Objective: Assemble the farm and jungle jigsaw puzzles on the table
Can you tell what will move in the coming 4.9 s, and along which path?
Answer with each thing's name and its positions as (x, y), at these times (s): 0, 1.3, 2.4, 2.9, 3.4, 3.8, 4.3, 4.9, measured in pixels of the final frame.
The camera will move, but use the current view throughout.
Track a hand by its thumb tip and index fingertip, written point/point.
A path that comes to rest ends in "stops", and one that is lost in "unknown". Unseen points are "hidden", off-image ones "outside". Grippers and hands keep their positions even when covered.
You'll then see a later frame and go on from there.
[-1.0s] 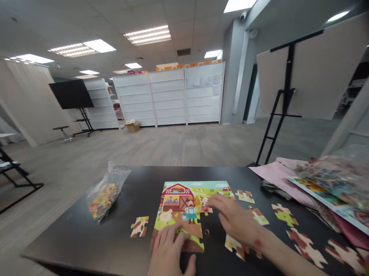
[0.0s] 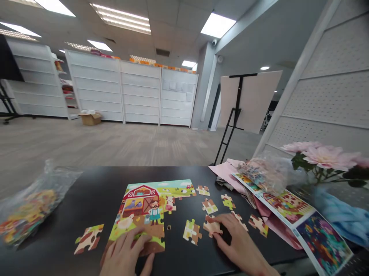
green and brown puzzle piece with fence post: (192, 232) (175, 237) (168, 245) stops
white fence puzzle piece: (209, 206) (209, 206) (209, 206) (209, 206) (211, 206) (179, 242) (178, 242) hidden
cream cow puzzle piece with brown spot: (212, 225) (218, 226) (218, 226) (209, 234) (209, 231) stops
left hand: (146, 253)/(150, 240) (145, 254)/(151, 241) (153, 268)/(162, 251) unknown
right hand: (217, 231)/(212, 224) (184, 246)/(171, 238) (199, 241)/(190, 227) (216, 232)/(208, 220) (215, 210)/(210, 203) (182, 248)/(177, 238) (187, 249)/(176, 240) (193, 245)/(178, 241)

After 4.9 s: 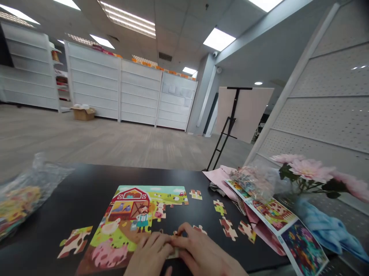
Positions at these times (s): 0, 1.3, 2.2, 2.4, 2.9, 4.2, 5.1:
white fence corner puzzle piece: (196, 195) (196, 197) (197, 197) (199, 198) (200, 203) (176, 246) (189, 242)
right hand: (184, 249)/(169, 244) (199, 201)/(196, 197) (200, 202)/(197, 198) (201, 204)/(198, 196) (246, 213)/(237, 206) (175, 255)/(166, 251) (199, 253)/(187, 245)

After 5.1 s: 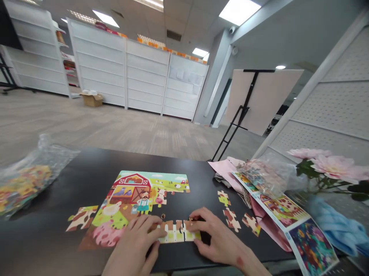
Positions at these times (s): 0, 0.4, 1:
left hand: (153, 241)/(166, 238) (153, 241)/(165, 238) (167, 252)/(185, 242)

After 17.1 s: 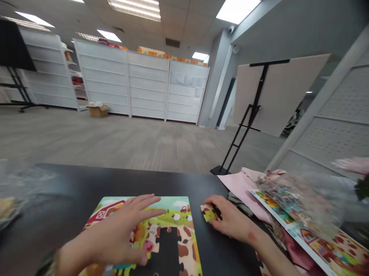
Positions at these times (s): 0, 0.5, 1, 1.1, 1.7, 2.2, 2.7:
lime green puzzle piece: (209, 213) (205, 210) (204, 207) (201, 211) (146, 249) (143, 266) (140, 272)
left hand: (137, 268)/(159, 214) (147, 225)/(154, 203) (143, 212)/(151, 204) (143, 211)/(151, 203) (143, 210)/(150, 202) (140, 263)/(157, 209) (138, 267)/(156, 208)
right hand: (214, 221)/(205, 209) (209, 217)/(200, 201) (205, 195)/(205, 195) (201, 198)/(203, 198) (151, 238)/(149, 240) (149, 248)/(144, 252) (161, 260)/(148, 260)

